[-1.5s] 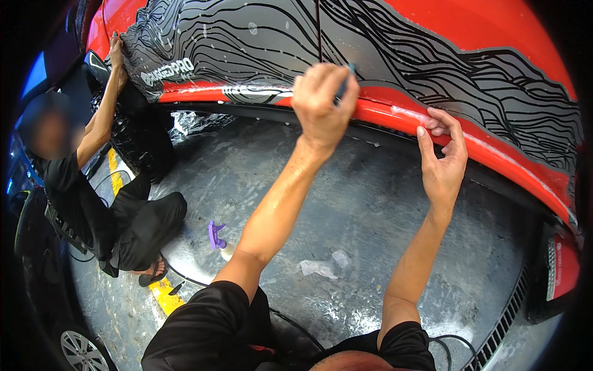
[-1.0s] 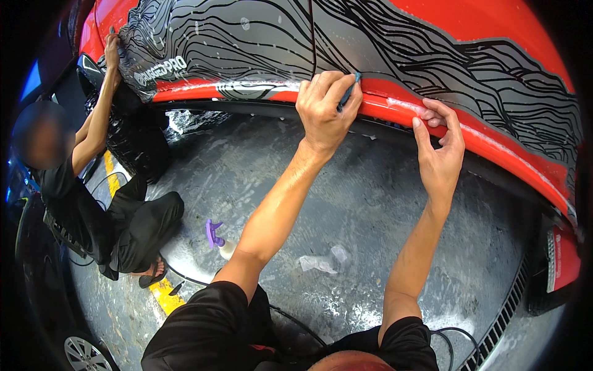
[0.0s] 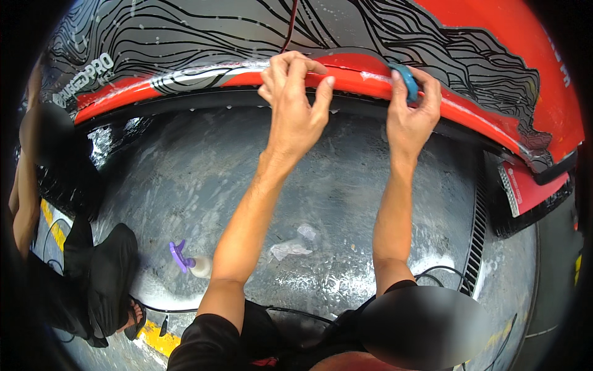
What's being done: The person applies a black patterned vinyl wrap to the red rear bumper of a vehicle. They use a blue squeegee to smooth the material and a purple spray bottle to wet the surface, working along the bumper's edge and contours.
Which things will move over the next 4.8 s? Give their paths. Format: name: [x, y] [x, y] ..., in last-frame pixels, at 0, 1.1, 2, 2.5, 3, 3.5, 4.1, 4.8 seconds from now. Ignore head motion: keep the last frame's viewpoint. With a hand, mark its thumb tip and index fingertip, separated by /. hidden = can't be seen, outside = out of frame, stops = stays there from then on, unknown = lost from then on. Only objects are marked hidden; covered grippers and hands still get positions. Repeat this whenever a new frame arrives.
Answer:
blue squeegee: [406, 82] [387, 78] [365, 73] [360, 72] [366, 67] [342, 67] [360, 64] [344, 64]
left hand: [335, 82]/[323, 71] [314, 83]/[308, 68] [315, 82]/[307, 66] [317, 82]/[292, 50] [321, 82]/[290, 49] [322, 81]/[282, 52] [323, 81]/[283, 52] [316, 83]/[272, 44]
right hand: [392, 73]/[403, 71] [373, 66]/[387, 73] [357, 64]/[376, 68] [347, 68]/[363, 61] [342, 59]/[360, 58] [336, 60]/[354, 57] [337, 57]/[356, 54] [319, 56]/[338, 55]

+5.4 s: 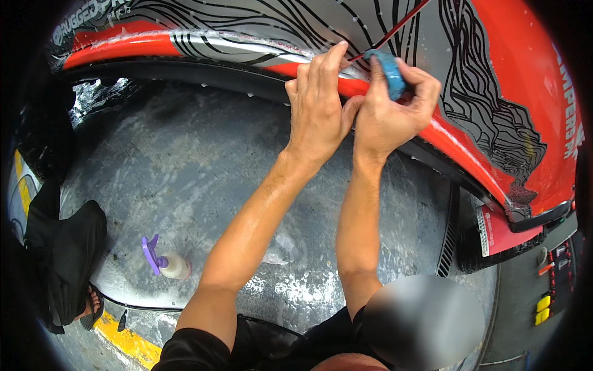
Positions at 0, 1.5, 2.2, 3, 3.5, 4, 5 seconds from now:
blue squeegee: [388, 73] [443, 95] [447, 98] [451, 104] [450, 101] [440, 92] [454, 112]
left hand: [357, 97]/[344, 42] [358, 97]/[326, 40] [356, 97]/[321, 40] unknown
right hand: [369, 64]/[390, 67] [443, 83]/[451, 98] [445, 83]/[451, 98] [444, 85]/[450, 99] [442, 84]/[450, 97] [438, 80]/[446, 93] [449, 96]/[457, 97]

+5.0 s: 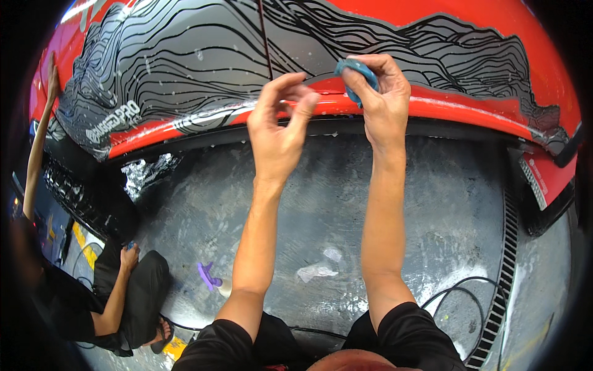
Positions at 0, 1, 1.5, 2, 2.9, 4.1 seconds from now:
blue squeegee: [359, 78] [365, 94] [339, 95] [343, 92] [357, 87] [392, 67]
left hand: [313, 96]/[301, 77] [346, 82]/[345, 74] [325, 82]/[323, 70] [340, 88]/[327, 69] [341, 82]/[321, 67] [281, 92]/[278, 88]
right hand: [342, 69]/[354, 63] [373, 121]/[363, 68] [336, 114]/[333, 70] [334, 107]/[341, 70] [353, 81]/[357, 73] [386, 47]/[394, 59]

